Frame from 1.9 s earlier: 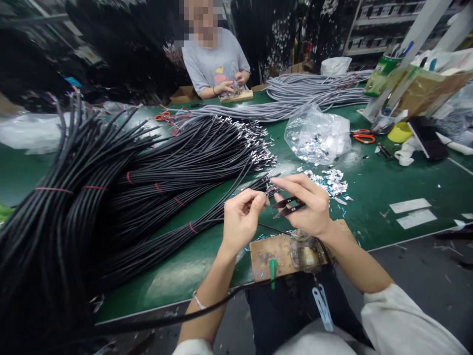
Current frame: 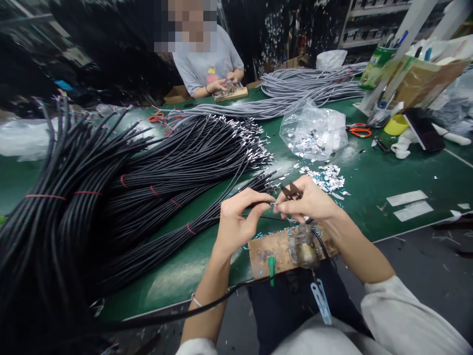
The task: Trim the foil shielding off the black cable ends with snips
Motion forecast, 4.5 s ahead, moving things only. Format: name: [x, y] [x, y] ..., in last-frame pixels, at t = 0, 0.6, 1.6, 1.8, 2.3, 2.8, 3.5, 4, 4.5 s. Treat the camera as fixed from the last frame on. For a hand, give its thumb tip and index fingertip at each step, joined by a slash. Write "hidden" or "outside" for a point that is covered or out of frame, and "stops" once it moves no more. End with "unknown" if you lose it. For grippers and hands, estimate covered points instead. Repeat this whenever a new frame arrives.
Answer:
black thread snips: [291, 193] [285, 200] [287, 190] [284, 186] [322, 143] [294, 158] [292, 181] [289, 191] [285, 191]
black cable with foil end: [259, 204] [248, 194] [251, 194] [253, 197] hidden hidden hidden hidden hidden
left hand: [267, 203]/[274, 202] [258, 194]/[258, 187] [262, 195]/[264, 183] [265, 196]/[273, 186] [281, 202]/[285, 201] [250, 186]/[245, 185] [262, 190]/[265, 181] [258, 190]/[260, 186] [260, 186]/[264, 196]
right hand: [277, 210]/[276, 214] [273, 201]/[263, 192] [268, 192]/[264, 191] [265, 193]/[263, 194] [306, 139]/[288, 147] [287, 156]/[284, 160] [275, 181]/[272, 182] [271, 189]/[265, 188] [277, 189]/[263, 186]

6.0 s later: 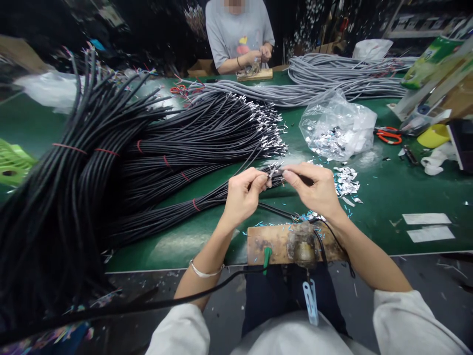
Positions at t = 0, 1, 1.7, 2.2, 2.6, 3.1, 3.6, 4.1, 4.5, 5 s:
black thread snips: [305, 179] [294, 185] [299, 183] [302, 173] [298, 176] [298, 185] [299, 185] [299, 185] [300, 187] [305, 171]
left hand: [267, 175]/[270, 187] [278, 182]/[272, 189] [274, 182]/[274, 183] [279, 188]/[272, 191] [267, 183]/[266, 188] [263, 182]/[261, 185] [265, 182]/[261, 185] [263, 180]/[263, 180] [264, 179]/[268, 186] [277, 187]/[274, 187]
right hand: [281, 177]/[276, 170] [282, 187]/[280, 187] [283, 179]/[279, 179] [280, 181]/[281, 183] [272, 189]/[281, 194] [279, 181]/[270, 179] [278, 181]/[270, 180] [280, 179]/[273, 178] [282, 179]/[274, 176] [279, 180]/[283, 182]

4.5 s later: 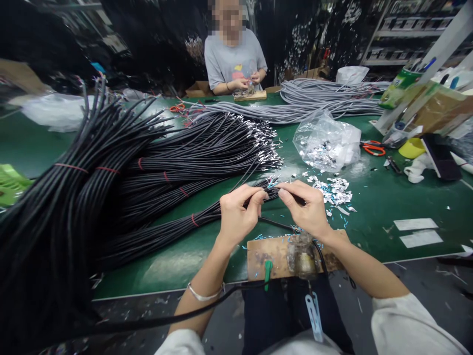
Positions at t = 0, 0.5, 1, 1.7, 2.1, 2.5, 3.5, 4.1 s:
black thread snips: [297, 198] [301, 183] [338, 165] [306, 194] [305, 195] [297, 213] [299, 202] [300, 200]
left hand: [264, 192]/[267, 199] [276, 199]/[273, 199] [276, 196]/[277, 206] [277, 197]/[273, 200] [279, 199]/[275, 201] [279, 199]/[276, 201] [264, 197]/[263, 199] [267, 197]/[266, 198]
right hand: [281, 192]/[273, 189] [278, 193]/[282, 194] [313, 169]/[310, 176] [287, 195]/[284, 197] [286, 191]/[284, 187] [285, 197]/[281, 197] [279, 197]/[271, 193] [281, 195]/[274, 191]

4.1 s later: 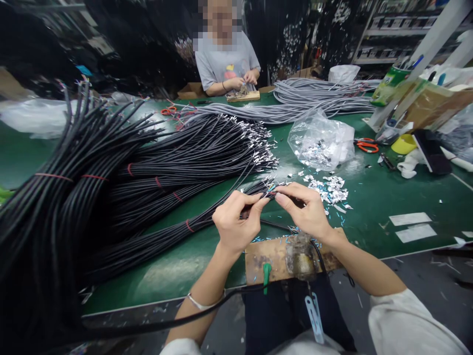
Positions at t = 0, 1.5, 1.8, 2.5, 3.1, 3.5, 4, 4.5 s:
black thread snips: [296, 201] [297, 196] [297, 190] [295, 193] [297, 191] [331, 171] [298, 193] [292, 197]
black cable with foil end: [253, 203] [259, 206] [259, 205] [262, 205] [262, 203] [261, 201] [262, 196] [262, 201]
left hand: [262, 199]/[261, 201] [272, 202]/[269, 207] [272, 199]/[271, 203] [273, 199]/[271, 214] [273, 200]/[273, 205] [269, 197]/[271, 210] [274, 197]/[273, 193] [269, 196]/[274, 200]
right hand: [276, 197]/[269, 193] [276, 195]/[278, 197] [275, 197]/[282, 199] [297, 183]/[294, 187] [281, 192]/[282, 197] [309, 169]/[306, 177] [282, 192]/[280, 192] [283, 196]/[278, 195]

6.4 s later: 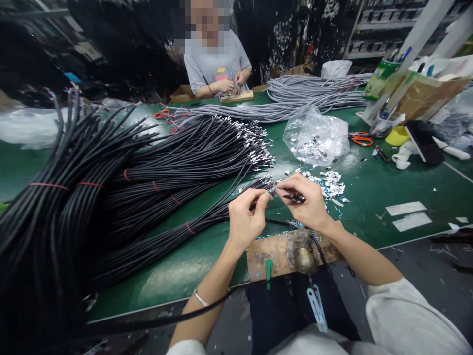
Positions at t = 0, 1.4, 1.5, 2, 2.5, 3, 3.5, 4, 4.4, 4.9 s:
black thread snips: [293, 196] [297, 186] [301, 185] [288, 209] [295, 189] [287, 195] [295, 194] [309, 174] [297, 179] [283, 187]
left hand: [267, 195]/[271, 200] [270, 199]/[270, 198] [271, 200]/[271, 198] [272, 199]/[271, 201] [266, 190]/[267, 193] [269, 195]/[268, 196] [274, 197]/[268, 199] [264, 197]/[264, 198] [266, 193]/[268, 194] [263, 191]/[264, 189]
right hand: [280, 194]/[275, 192] [280, 187]/[279, 188] [279, 187]/[279, 189] [282, 198]/[275, 195] [279, 187]/[276, 187] [269, 200]/[265, 191] [274, 193]/[276, 197] [293, 170]/[285, 178] [284, 176]/[281, 184] [272, 191]/[269, 178]

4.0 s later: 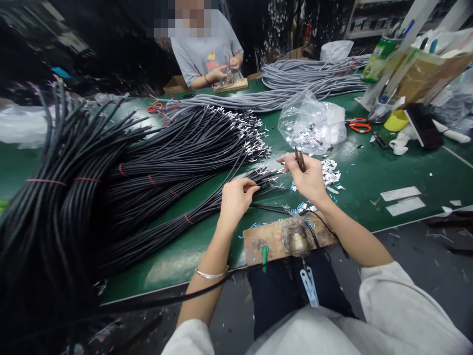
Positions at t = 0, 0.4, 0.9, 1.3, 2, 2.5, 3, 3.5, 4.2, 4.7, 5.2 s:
black thread snips: [300, 161] [290, 167] [276, 175] [281, 181] [278, 193] [275, 195] [283, 174] [303, 152] [283, 181] [280, 172] [279, 184]
black cable with foil end: hidden [256, 181] [248, 181] [246, 182] [255, 189] [255, 194] [247, 182] [255, 186] [251, 186] stops
left hand: [259, 187]/[259, 188] [261, 183]/[263, 184] [256, 180]/[257, 178] [256, 180]/[256, 180] [264, 186]/[268, 187] [265, 193]/[268, 196] [259, 179]/[259, 180] [265, 183]/[267, 185] [262, 183]/[265, 183] [255, 180]/[258, 185] [254, 184]/[265, 189]
right hand: [284, 157]/[277, 166] [276, 164]/[274, 173] [264, 179]/[262, 167] [264, 179]/[259, 175] [280, 186]/[271, 186] [281, 191]/[272, 192] [265, 178]/[266, 177] [279, 160]/[285, 169] [268, 180]/[266, 179] [265, 175]/[262, 171] [265, 181]/[257, 177]

